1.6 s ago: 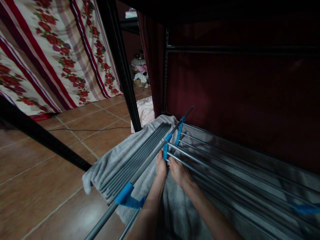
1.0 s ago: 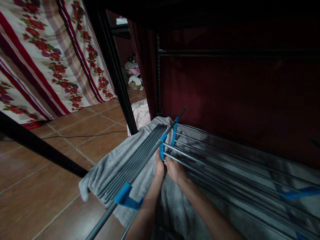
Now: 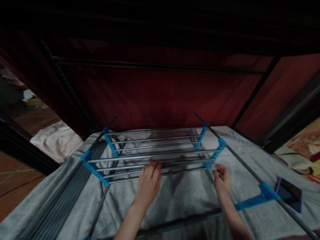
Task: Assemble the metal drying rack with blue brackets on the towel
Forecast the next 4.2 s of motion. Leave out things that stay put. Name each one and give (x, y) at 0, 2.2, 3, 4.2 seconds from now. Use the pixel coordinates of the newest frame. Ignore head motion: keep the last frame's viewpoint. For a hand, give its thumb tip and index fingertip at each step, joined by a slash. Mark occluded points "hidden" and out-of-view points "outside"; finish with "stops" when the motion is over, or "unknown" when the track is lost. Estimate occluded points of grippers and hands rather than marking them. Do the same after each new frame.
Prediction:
left hand: (157, 175)/(163, 167) (186, 163)/(193, 156) (206, 161)/(210, 158) (209, 160)/(212, 154)
right hand: (214, 170)/(216, 166) (218, 157)/(215, 150) (210, 160)/(209, 155) (212, 158)/(209, 153)

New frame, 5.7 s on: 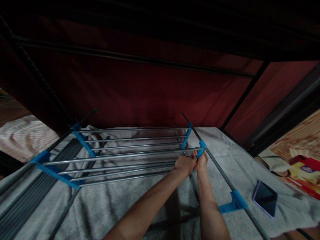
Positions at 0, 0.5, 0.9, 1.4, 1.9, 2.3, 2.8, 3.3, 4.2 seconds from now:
right hand: (199, 149)/(197, 155) (200, 148)/(198, 156) (199, 150)/(197, 152) (198, 149)/(195, 151) (200, 148)/(192, 151) (197, 150)/(193, 149) (206, 147)/(197, 145) stops

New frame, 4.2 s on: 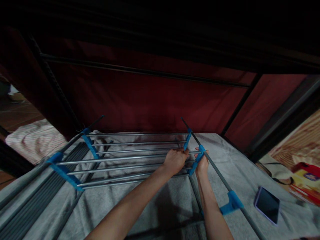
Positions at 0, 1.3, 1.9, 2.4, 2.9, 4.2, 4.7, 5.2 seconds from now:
metal drying rack with blue brackets: (143, 163) (135, 164) (133, 166) (132, 166) (136, 166) (140, 166) (137, 167) (137, 167)
left hand: (187, 157)/(187, 155) (190, 159)/(189, 159) (180, 160)/(175, 156) (180, 160)/(176, 158) (167, 186)/(172, 181) (143, 184)/(148, 180) stops

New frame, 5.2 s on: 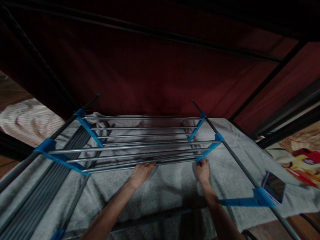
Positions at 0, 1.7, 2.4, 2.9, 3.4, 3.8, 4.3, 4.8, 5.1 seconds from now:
metal drying rack with blue brackets: (145, 151) (146, 155) (147, 153) (146, 151) (144, 155) (141, 154) (141, 155) (139, 153) (139, 153)
left hand: (152, 168)/(156, 165) (114, 180)/(119, 177) (91, 175)/(89, 173) (88, 172)/(87, 170) (88, 174)/(86, 172) (87, 174)/(88, 173) (88, 174)/(91, 173) stops

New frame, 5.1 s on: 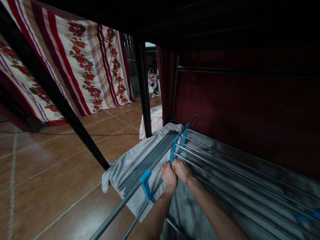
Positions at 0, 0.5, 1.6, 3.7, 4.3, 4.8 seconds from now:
metal drying rack with blue brackets: (214, 175) (213, 175) (217, 179) (236, 182) (237, 181) (237, 176)
left hand: (171, 166)/(172, 166) (171, 166)/(171, 165) (172, 164)/(171, 165) (182, 161)/(180, 163) (182, 161)/(179, 163) (183, 161)/(179, 160)
right hand: (173, 163)/(174, 165) (173, 163)/(174, 164) (177, 164)/(177, 165) outside outside unknown

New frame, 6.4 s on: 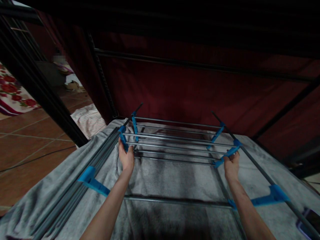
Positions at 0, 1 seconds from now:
left hand: (131, 146)/(121, 137) (126, 139)/(119, 128)
right hand: (224, 156)/(231, 149) (229, 149)/(233, 145)

